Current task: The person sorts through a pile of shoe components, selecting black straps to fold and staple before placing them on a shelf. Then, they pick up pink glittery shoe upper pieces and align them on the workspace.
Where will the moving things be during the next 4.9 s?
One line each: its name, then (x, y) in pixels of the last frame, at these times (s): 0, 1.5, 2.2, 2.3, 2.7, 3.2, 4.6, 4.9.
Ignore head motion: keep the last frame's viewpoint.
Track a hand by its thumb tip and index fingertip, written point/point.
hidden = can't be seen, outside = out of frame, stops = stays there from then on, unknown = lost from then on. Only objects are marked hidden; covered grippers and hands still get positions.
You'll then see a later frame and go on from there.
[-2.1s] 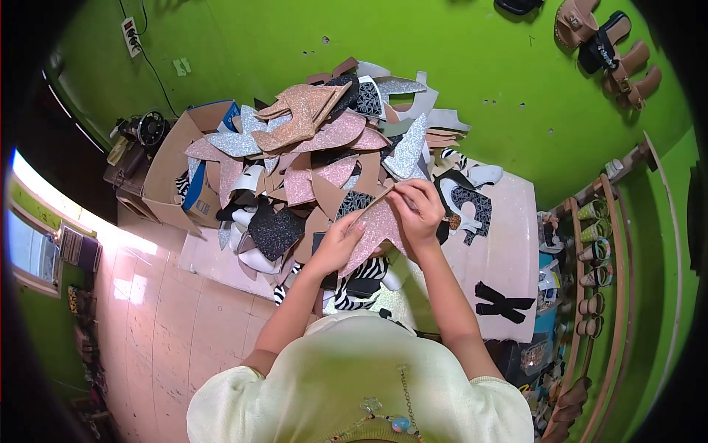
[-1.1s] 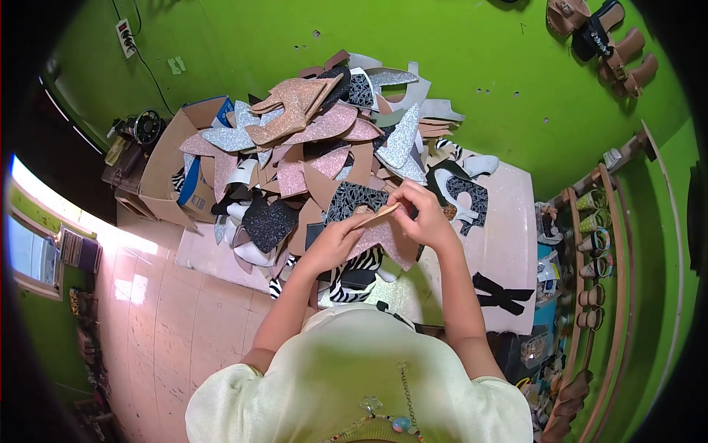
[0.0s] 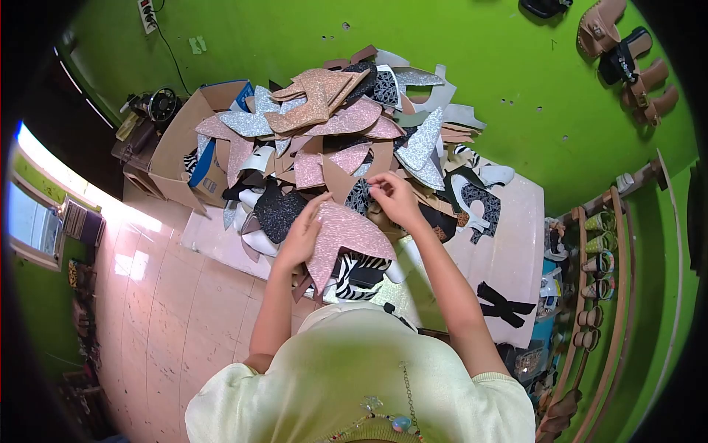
stack of pink glitter shoe uppers: (341, 233) (286, 206) (223, 220) (244, 230) (368, 248) (475, 271) (501, 258) (499, 258)
pink glitter shoe upper: (309, 167) (321, 172) (240, 198) (261, 224) (369, 246) (473, 267) (501, 256) (501, 256)
pink glitter shoe upper: (351, 158) hidden (306, 154) (314, 146) (390, 185) (506, 239) (535, 254) (538, 255)
left hand: (321, 223)/(329, 197) (282, 217)/(271, 194) (225, 224)/(232, 212) (232, 228)/(240, 214) (354, 233)/(364, 208) (479, 263)/(486, 252) (490, 261)/(491, 262) (498, 259)/(497, 263)
right hand: (371, 192)/(372, 182) (332, 188)/(324, 184) (315, 156)/(316, 148) (333, 143)/(335, 139) (391, 185)/(384, 174) (501, 243)/(525, 226) (529, 256)/(530, 251) (513, 264)/(512, 261)

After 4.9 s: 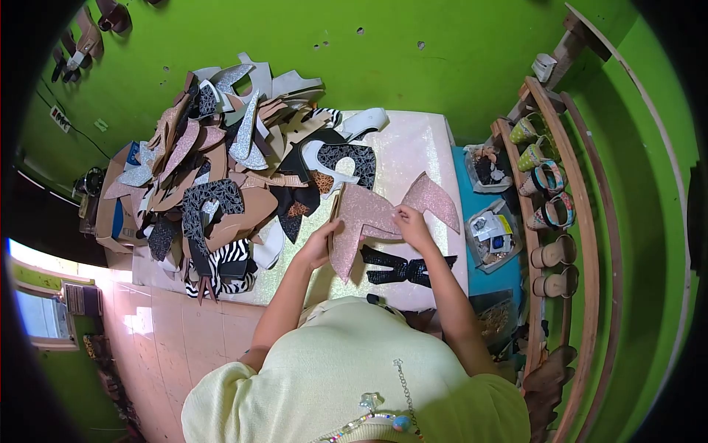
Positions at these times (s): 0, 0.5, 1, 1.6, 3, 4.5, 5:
stack of pink glitter shoe uppers: (358, 215) (353, 219) (354, 217) (401, 213) (432, 200) stops
pink glitter shoe upper: (365, 212) (431, 186) (426, 194) (435, 192) hidden hidden hidden
black glossy crossed straps: (404, 270) (404, 270) (404, 270) (404, 270) (409, 270) (417, 303) (497, 310)
left hand: (338, 219)/(354, 222) (333, 214)/(348, 213) (334, 212)/(348, 212) (388, 209)/(395, 213) (383, 265)/(381, 251) (392, 294)/(402, 281) (481, 294)/(487, 284)
right hand: (392, 216)/(393, 213) (462, 201)/(460, 194) (457, 209)/(458, 205) (420, 217)/(418, 213) (442, 239)/(447, 236) (459, 311)/(455, 301) (536, 321)/(538, 310)

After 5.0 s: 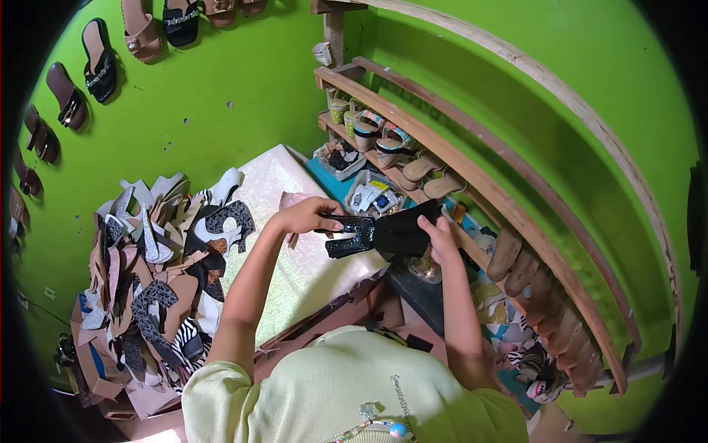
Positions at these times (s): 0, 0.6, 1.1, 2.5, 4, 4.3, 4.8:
black glossy crossed straps: (378, 234) (342, 252) (318, 222) outside outside outside outside
left hand: (340, 227)/(343, 219) (331, 238)/(327, 232) (293, 199)/(293, 173) outside outside (313, 10)/outside (277, 208)/(274, 206)
right hand: (419, 216)/(419, 209) (357, 271)/(347, 247) (328, 230)/(325, 225) outside outside outside (303, 201)/(298, 182)

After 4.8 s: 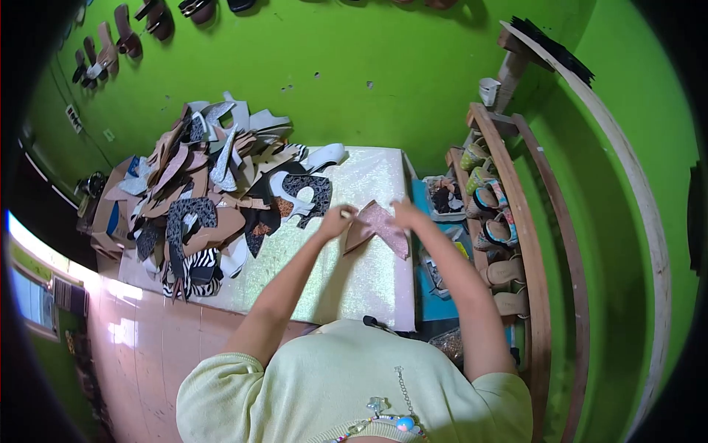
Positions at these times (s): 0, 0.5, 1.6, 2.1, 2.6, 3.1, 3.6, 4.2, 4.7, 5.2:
stack of pink glitter shoe uppers: (375, 223) (376, 228) (359, 234) stops
pink glitter shoe upper: (175, 165) (175, 165) (175, 165) (173, 164) (195, 176) (239, 194) (253, 205) (254, 214) (271, 227) (273, 214)
pink glitter shoe upper: hidden hidden (183, 162) (183, 162) (183, 162) (183, 162) (183, 159) (153, 184) (150, 206) (160, 212)
left hand: (357, 217)/(355, 211) (349, 262)/(347, 248) (172, 197)/(177, 196) (148, 183)/(160, 184) (184, 209)/(185, 207) (190, 202)/(198, 202) (202, 164)/(201, 151) (171, 165)/(169, 164) (186, 216)/(176, 211) (187, 235)/(184, 234)
right hand: (384, 225)/(392, 203) (389, 257)/(403, 231) (227, 243)/(229, 217) (226, 239)/(230, 216) (225, 241)/(232, 221) (240, 219)/(243, 214) (245, 226)/(251, 222) (245, 236)/(252, 231) (260, 245)/(266, 242) (262, 234)/(266, 229)

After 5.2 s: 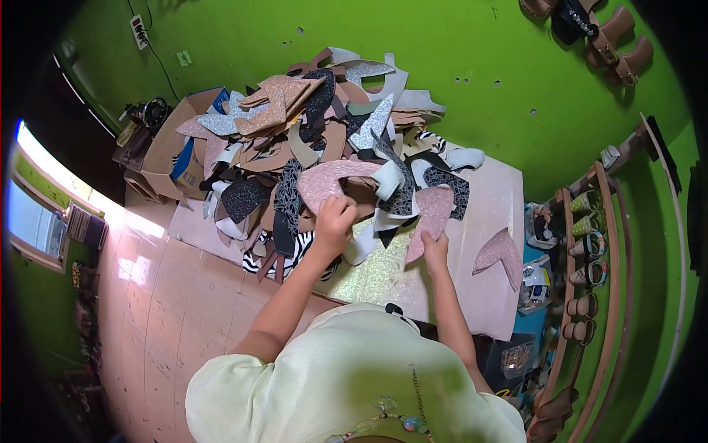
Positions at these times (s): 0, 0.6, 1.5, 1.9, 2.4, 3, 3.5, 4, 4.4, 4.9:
pink glitter shoe upper: (434, 210) (407, 222) (522, 250) (507, 246) (506, 246) hidden hidden hidden hidden hidden
pink glitter shoe upper: (326, 181) (292, 157) (454, 242) (444, 242) (445, 244) (502, 232) (509, 249) (507, 249) (508, 247) (503, 250)
left hand: (352, 218)/(352, 217) (314, 204)/(317, 211) (437, 266)/(443, 259) (411, 246)/(412, 231) (418, 247)/(416, 245) (480, 244)/(476, 238) (489, 262)/(485, 250) (486, 263)/(483, 249) (490, 274)/(493, 256) (473, 270)/(477, 266)
right hand: (423, 231)/(424, 224) (412, 247)/(409, 240) (534, 271)/(535, 265) (522, 256)/(525, 250) (521, 258)/(523, 252) (519, 260)/(513, 260) (523, 274)/(526, 269) (521, 276)/(525, 270) (511, 277)/(526, 259) (507, 281)/(519, 261)

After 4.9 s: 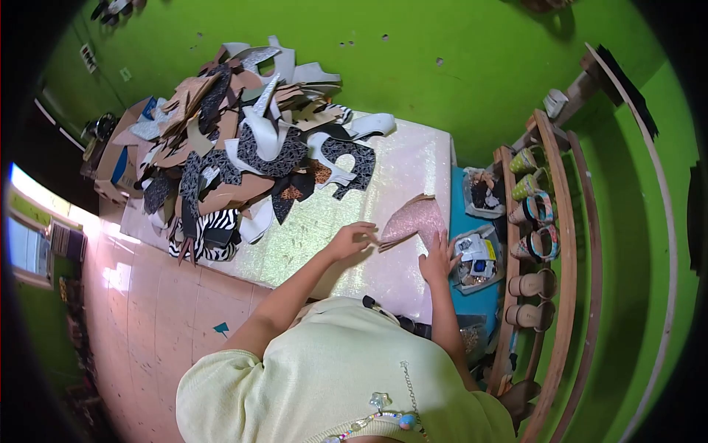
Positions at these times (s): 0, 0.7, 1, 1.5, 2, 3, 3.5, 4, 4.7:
pink glitter shoe upper: (136, 144) (136, 144) (136, 144) (139, 143) (119, 131) (186, 179) (193, 182) stops
black glitter shoe upper: (215, 92) (215, 92) (215, 92) (215, 92) (215, 92) (215, 92) (219, 75) hidden hidden
left hand: (368, 243)/(375, 238) (212, 218)/(210, 216) (145, 183)/(142, 181) (146, 170)/(145, 171) (124, 174)/(123, 169) (142, 147)/(140, 141) (196, 134)/(193, 112) stops
right hand: (424, 255)/(439, 232) (285, 221)/(290, 200) (206, 211)/(208, 191) (191, 201)/(193, 183) (181, 182)/(182, 160) (187, 180)/(186, 170) (211, 71)/(219, 60) (204, 65)/(207, 61) (208, 58)/(217, 54)

